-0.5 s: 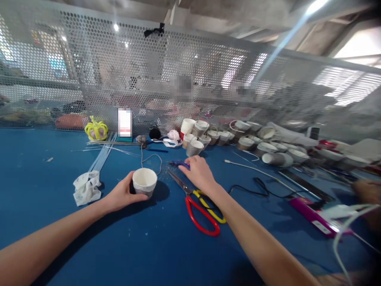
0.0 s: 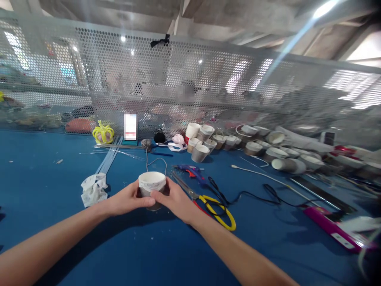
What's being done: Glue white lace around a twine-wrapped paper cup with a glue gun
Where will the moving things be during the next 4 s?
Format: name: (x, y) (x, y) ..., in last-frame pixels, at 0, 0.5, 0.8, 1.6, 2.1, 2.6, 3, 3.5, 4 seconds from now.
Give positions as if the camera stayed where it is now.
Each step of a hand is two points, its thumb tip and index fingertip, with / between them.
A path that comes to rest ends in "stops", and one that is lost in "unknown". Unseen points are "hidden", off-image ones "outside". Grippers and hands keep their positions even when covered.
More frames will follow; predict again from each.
thin metal wire: hidden hidden hidden hidden hidden (166, 172) (172, 186) (167, 159) (161, 233)
left hand: (156, 200)/(159, 183) (156, 207)/(160, 184) (134, 185)/(135, 183) unknown
right hand: (150, 192)/(150, 179) (150, 197)/(158, 180) (151, 198)/(157, 178) (163, 197)/(165, 173) (168, 189)/(168, 170) (171, 180)/(166, 173) (198, 167)/(192, 165) (209, 163)/(206, 162) (157, 207)/(150, 207)

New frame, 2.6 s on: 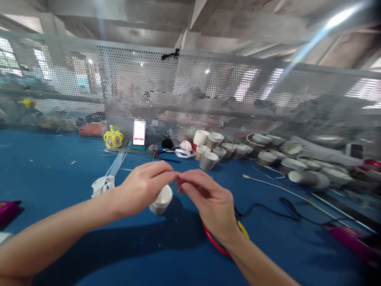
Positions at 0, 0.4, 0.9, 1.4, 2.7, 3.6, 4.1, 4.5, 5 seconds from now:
thin metal wire: (177, 176) (183, 190) (178, 164) (171, 238) (162, 237) (163, 241) (159, 216) (159, 211) (164, 213)
left hand: (169, 176)/(180, 177) (168, 206)/(173, 200) (139, 154)/(143, 156) (177, 222)/(169, 241) (169, 206)/(162, 207) (168, 207)/(162, 210) (158, 185)/(150, 189) (156, 178)/(148, 181) (170, 209)/(169, 208)
right hand: (182, 184)/(177, 177) (209, 173)/(203, 171) (220, 170)/(217, 169) (168, 211)/(160, 211) (160, 217)/(157, 224) (158, 221)/(161, 228) (160, 228)/(163, 233) (159, 226)/(165, 231) (161, 220)/(168, 224)

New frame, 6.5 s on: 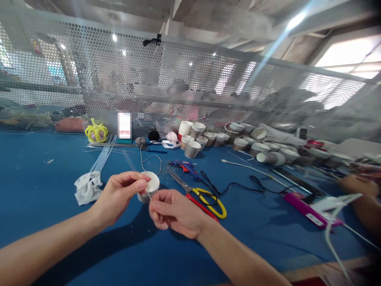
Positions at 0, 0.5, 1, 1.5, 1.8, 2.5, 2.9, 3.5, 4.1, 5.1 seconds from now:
thin metal wire: (145, 188) (144, 181) (148, 189) (147, 180) (147, 179) (132, 163) (128, 146) (135, 165) (142, 187) (137, 205)
blue-handled pliers: (154, 149) (154, 149) (154, 149) (154, 149) (150, 144) (157, 137) (152, 135) (165, 193) (173, 185) (165, 194)
left hand: (151, 181)/(148, 184) (148, 190)/(144, 193) (138, 186)/(140, 195) (135, 179)/(136, 186) (135, 179)/(136, 185) (127, 163)/(125, 172) (125, 151)/(130, 158) (159, 198)/(163, 208) (152, 183)/(151, 194) (149, 190)/(146, 202)
right hand: (152, 202)/(156, 210) (150, 200)/(156, 203) (149, 175)/(153, 186) (150, 150)/(150, 148) (152, 145)/(151, 142) (155, 135)/(155, 131) (163, 134)/(163, 138) (156, 199)/(147, 195) (165, 190)/(159, 176) (161, 202)/(155, 182)

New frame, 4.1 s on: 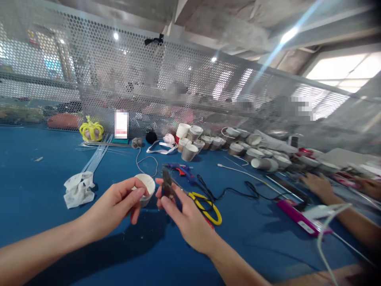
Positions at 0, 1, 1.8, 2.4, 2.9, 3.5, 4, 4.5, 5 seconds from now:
thin metal wire: (137, 191) (130, 212) (143, 192) stops
blue-handled pliers: (170, 189) (158, 197) (159, 197) (158, 196) (158, 196) (161, 199) stops
left hand: (148, 187)/(146, 199) (145, 195)/(140, 209) (147, 189)/(147, 201) (145, 190)/(150, 197) (146, 191)/(149, 201) (148, 191)/(150, 200) (144, 191)/(148, 197) (143, 192)/(148, 199) (145, 193)/(147, 204)
right hand: (161, 195)/(156, 180) (156, 207)/(151, 186) (156, 203)/(151, 193) (154, 205)/(150, 190) (154, 207)/(150, 191) (154, 205)/(149, 195) (153, 205)/(149, 192) (154, 204)/(150, 195) (152, 207)/(149, 194)

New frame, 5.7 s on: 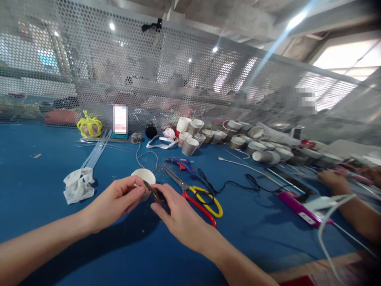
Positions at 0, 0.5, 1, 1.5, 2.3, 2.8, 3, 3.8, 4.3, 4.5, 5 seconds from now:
thin metal wire: (141, 187) (140, 189) (122, 212) (138, 193) (121, 221) (124, 204) (127, 209) (116, 209) (112, 227) (113, 226) (118, 229)
blue-handled pliers: (158, 195) (159, 194) (160, 193) (159, 194) (159, 194) (164, 184) (165, 187) (161, 191) (162, 195) (163, 195) (162, 192)
left hand: (147, 185)/(145, 196) (148, 185)/(145, 196) (147, 183)/(147, 195) (149, 185)/(144, 197) (137, 197)/(141, 201) (147, 179)/(143, 182) (149, 182)/(145, 186) (150, 183)/(149, 194) (147, 189)/(144, 198) (149, 190)/(144, 196) (153, 186)/(145, 193)
right hand: (152, 203)/(148, 191) (152, 201)/(148, 191) (152, 199)/(147, 189) (153, 201)/(148, 190) (153, 200)/(149, 190) (156, 186)/(152, 177) (156, 191)/(152, 181) (156, 197)/(152, 186) (155, 203)/(151, 193) (156, 203)/(152, 194) (157, 203)/(152, 190)

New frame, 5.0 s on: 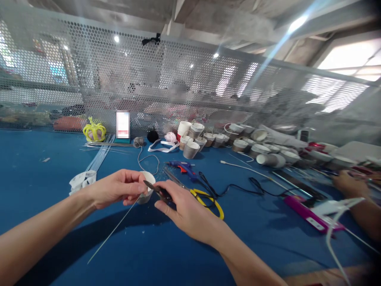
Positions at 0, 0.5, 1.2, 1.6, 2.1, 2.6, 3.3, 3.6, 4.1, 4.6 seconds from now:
twine-wrapped paper cup with white lace: (145, 187) (145, 187) (145, 187) (145, 187) (145, 187) (142, 174) stops
thin metal wire: (118, 224) (117, 226) (143, 182) (109, 213) (134, 199) (149, 190) (109, 222) (145, 180) (130, 212) (143, 186)
blue-handled pliers: (160, 192) (161, 192) (160, 191) (162, 194) (160, 195) (173, 175) (163, 189) stops
left hand: (151, 185)/(143, 193) (149, 187)/(142, 193) (143, 186)/(141, 192) (145, 184)/(141, 196) (144, 186)/(135, 193) (139, 182)/(141, 184) (145, 187)/(144, 201) (144, 183)/(136, 192) (147, 181)/(145, 196) (150, 189)/(142, 195)
right hand: (155, 202)/(151, 190) (156, 201)/(152, 190) (155, 196)/(155, 192) (154, 199)/(150, 192) (154, 197)/(150, 192) (167, 177)/(161, 176) (156, 194)/(149, 186) (156, 191)/(154, 186) (153, 194)/(147, 190) (154, 193)/(150, 187)

